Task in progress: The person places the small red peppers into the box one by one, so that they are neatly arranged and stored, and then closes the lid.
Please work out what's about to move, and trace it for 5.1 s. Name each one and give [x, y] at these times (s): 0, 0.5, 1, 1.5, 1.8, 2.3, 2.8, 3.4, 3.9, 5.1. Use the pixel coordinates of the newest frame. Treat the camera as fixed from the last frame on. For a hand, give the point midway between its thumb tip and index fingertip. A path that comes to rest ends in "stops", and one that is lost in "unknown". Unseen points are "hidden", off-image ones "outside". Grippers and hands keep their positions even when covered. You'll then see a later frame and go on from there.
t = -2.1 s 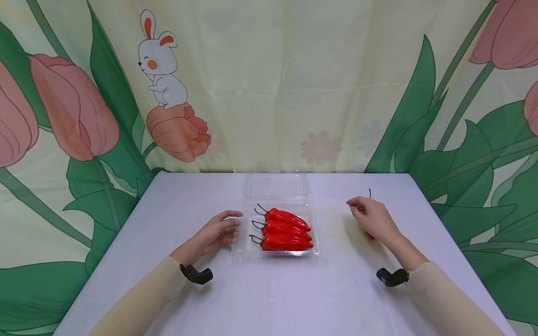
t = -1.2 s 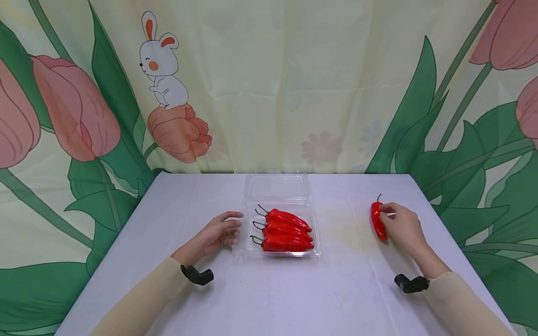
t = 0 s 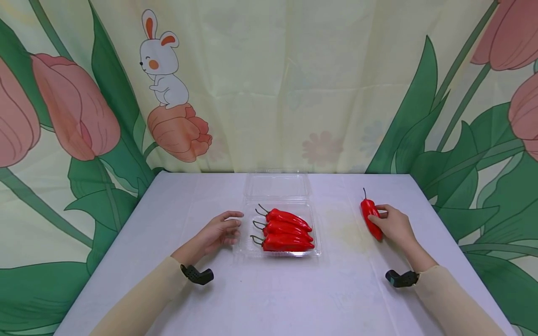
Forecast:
small red pepper: [371, 218] [368, 218] [361, 216] [349, 214] [344, 212] [333, 210] [322, 208] [309, 205] [299, 203] [293, 208]
right hand: [378, 216] [376, 215] [367, 211] [356, 210] [349, 208] [338, 205] [327, 203] [314, 203] [305, 202] [299, 206]

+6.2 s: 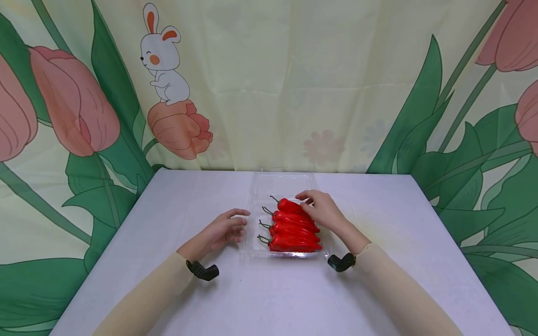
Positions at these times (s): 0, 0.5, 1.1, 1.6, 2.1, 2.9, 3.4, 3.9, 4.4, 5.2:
small red pepper: [293, 208] [293, 208] [293, 208] [293, 208] [293, 208] [293, 208] [296, 204] [295, 198] stops
clear plastic box with hinged lid: [286, 222] [286, 222] [286, 222] [286, 222] [285, 220] [286, 216] [287, 210] stops
left hand: [250, 218] [251, 202] [252, 189] [253, 188] [254, 189] [253, 185] [254, 181] [253, 179] [251, 182] [254, 189]
right hand: [302, 202] [313, 194] [324, 192] [322, 192] [320, 191] [322, 187] [324, 183] [323, 180] [323, 183] [326, 193]

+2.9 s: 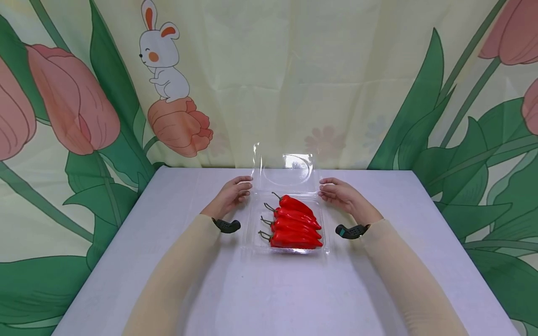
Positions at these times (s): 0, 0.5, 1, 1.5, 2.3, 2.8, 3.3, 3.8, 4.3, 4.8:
small red pepper: [296, 205] [297, 201] [296, 195] [296, 193] [297, 193] [296, 193] [295, 195] [295, 199] [295, 194] [294, 186]
clear plastic box with hinged lid: [287, 214] [288, 207] [288, 203] [288, 203] [289, 207] [288, 209] [288, 212] [288, 216] [288, 210] [286, 201]
left hand: [254, 182] [255, 179] [254, 177] [252, 180] [255, 187] [253, 195] [250, 211] [252, 242] [254, 236] [253, 223]
right hand: [324, 185] [325, 180] [324, 177] [324, 180] [328, 190] [327, 198] [330, 215] [332, 241] [329, 236] [325, 223]

